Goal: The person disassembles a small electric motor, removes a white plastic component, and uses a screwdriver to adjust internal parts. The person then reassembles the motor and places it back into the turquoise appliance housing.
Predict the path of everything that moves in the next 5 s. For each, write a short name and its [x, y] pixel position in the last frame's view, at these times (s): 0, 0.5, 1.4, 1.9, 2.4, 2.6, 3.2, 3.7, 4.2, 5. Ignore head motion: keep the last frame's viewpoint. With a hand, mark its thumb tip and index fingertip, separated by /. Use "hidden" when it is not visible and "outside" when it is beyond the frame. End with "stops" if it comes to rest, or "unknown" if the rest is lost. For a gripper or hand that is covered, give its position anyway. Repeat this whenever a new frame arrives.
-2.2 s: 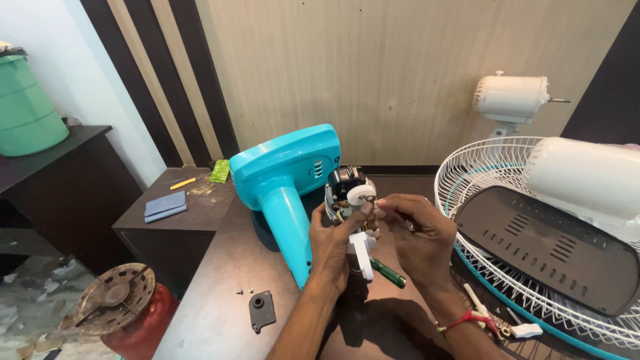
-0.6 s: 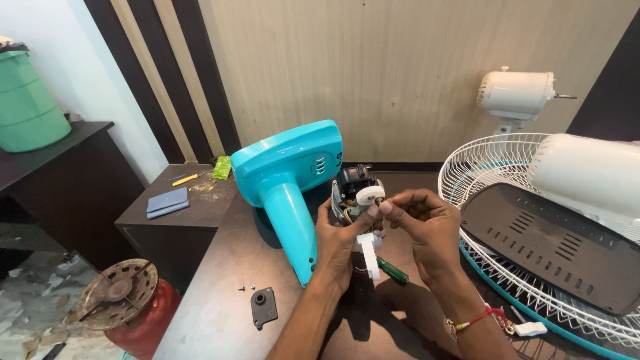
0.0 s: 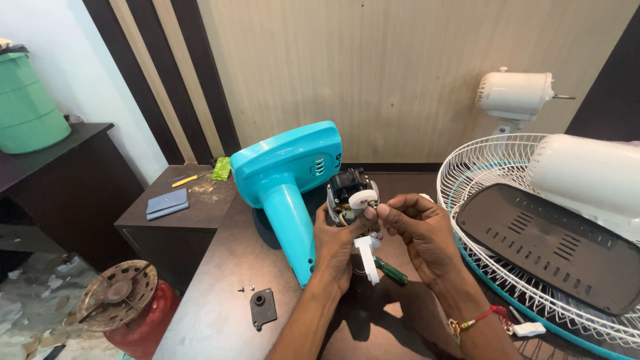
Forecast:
green-handled screwdriver: [387, 269] [380, 267] [402, 242] [400, 241] [399, 241] [398, 240] [401, 241] [397, 240] [387, 237] [390, 236]
left hand: [374, 210]/[343, 197] [364, 204]/[348, 199] stops
right hand: [387, 211]/[391, 206] [387, 277]/[390, 267] [409, 252]/[413, 241] [404, 250]/[407, 241] [403, 249]/[406, 240] [404, 249]/[406, 240] [407, 249]/[409, 242] [391, 246]/[400, 242] [391, 246]/[393, 248] [381, 243]/[389, 253]

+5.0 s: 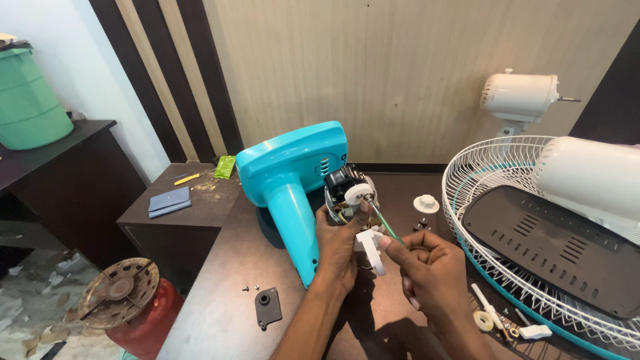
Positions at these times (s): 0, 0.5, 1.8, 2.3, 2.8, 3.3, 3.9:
left hand: [367, 205]/[343, 201] [368, 205]/[345, 200] [374, 207]/[345, 200] [375, 208]/[346, 198] [379, 213]/[345, 200] [377, 211]/[346, 199] [366, 208]/[362, 204]
right hand: [386, 242]/[393, 252] [404, 230]/[383, 258] [397, 233]/[381, 251] [397, 233]/[397, 225] [394, 234]/[403, 231] [392, 237]/[395, 228] [389, 235]/[390, 232]

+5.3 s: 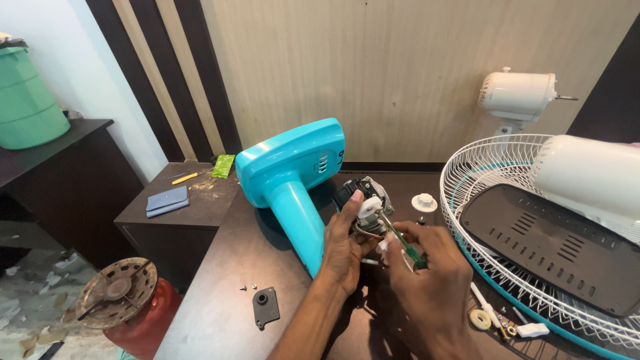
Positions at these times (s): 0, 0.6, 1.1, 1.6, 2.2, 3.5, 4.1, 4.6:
green-handled screwdriver: [406, 246] [405, 243] [398, 234] [392, 228] [392, 232] [404, 243] [401, 247] [392, 232]
right hand: [391, 240]/[398, 224] [394, 246]/[400, 229] [395, 242]/[399, 228] [394, 238]/[398, 226] [392, 236]/[386, 230] [392, 238]/[400, 228] [388, 241]/[397, 228] [388, 234]/[392, 228]

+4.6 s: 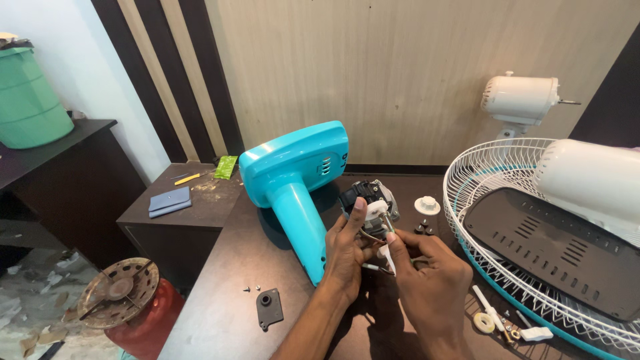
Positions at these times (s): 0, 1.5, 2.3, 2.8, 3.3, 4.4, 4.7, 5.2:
green-handled screwdriver: [395, 235] [393, 231] [406, 249] [402, 253] [402, 254] [397, 247] [397, 252] [391, 239]
left hand: [359, 204]/[375, 211] [356, 203]/[377, 209] [364, 204]/[374, 209] [366, 202]/[381, 218] stops
right hand: [391, 237]/[395, 231] [394, 232]/[391, 239] [398, 247]/[402, 230] [391, 250]/[396, 232] [392, 251]/[397, 232] [388, 247]/[397, 235] stops

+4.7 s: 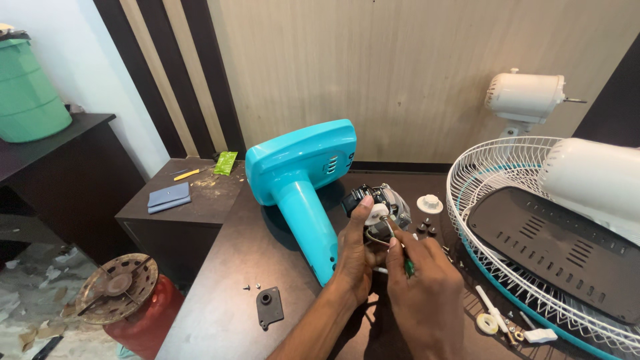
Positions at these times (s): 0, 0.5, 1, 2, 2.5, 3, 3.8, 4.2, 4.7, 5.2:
small electric fan motor with white plastic parts: [381, 214] [381, 214] [383, 219] [377, 218] [364, 217] [358, 219] [370, 225] stops
green-handled screwdriver: [402, 252] [395, 238] [420, 255] [445, 212] [383, 196] [383, 191] [392, 190] [394, 190] [399, 181] [398, 182]
left hand: [364, 202]/[388, 220] [363, 203]/[387, 221] [370, 207]/[393, 219] [341, 195]/[383, 202] [330, 197]/[371, 203] [325, 198]/[367, 200] [346, 234]/[357, 200] [350, 234]/[361, 203] [351, 247]/[363, 203] [359, 231]/[366, 196]
right hand: [392, 245]/[395, 227] [390, 246]/[390, 237] [394, 262]/[414, 224] [405, 223]/[425, 227] [362, 212]/[392, 215] [358, 207]/[389, 212] [366, 213]/[397, 216] [368, 214]/[398, 213] [371, 209]/[403, 203] [368, 206]/[403, 201]

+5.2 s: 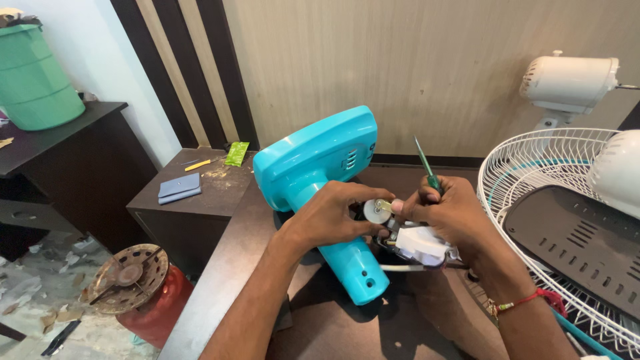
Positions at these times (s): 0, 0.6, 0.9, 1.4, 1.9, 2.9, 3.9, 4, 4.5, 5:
green-handled screwdriver: [432, 178] [426, 149] [432, 173] [410, 168] [392, 199] [447, 157] [414, 188] [415, 189] [416, 188] [402, 192]
left hand: [385, 234]/[393, 194] [379, 230]/[390, 194] [375, 230]/[391, 193] [374, 226]/[387, 193] [371, 226]/[384, 193] [374, 229]/[389, 193] stops
right hand: [395, 205]/[438, 201] [442, 161]/[420, 164] [419, 180]/[423, 168] [404, 182]/[401, 167] [382, 215]/[381, 194] [428, 161]/[420, 160] [405, 198]/[401, 187] [404, 198]/[400, 188] [406, 200]/[401, 185] [407, 201]/[394, 175]

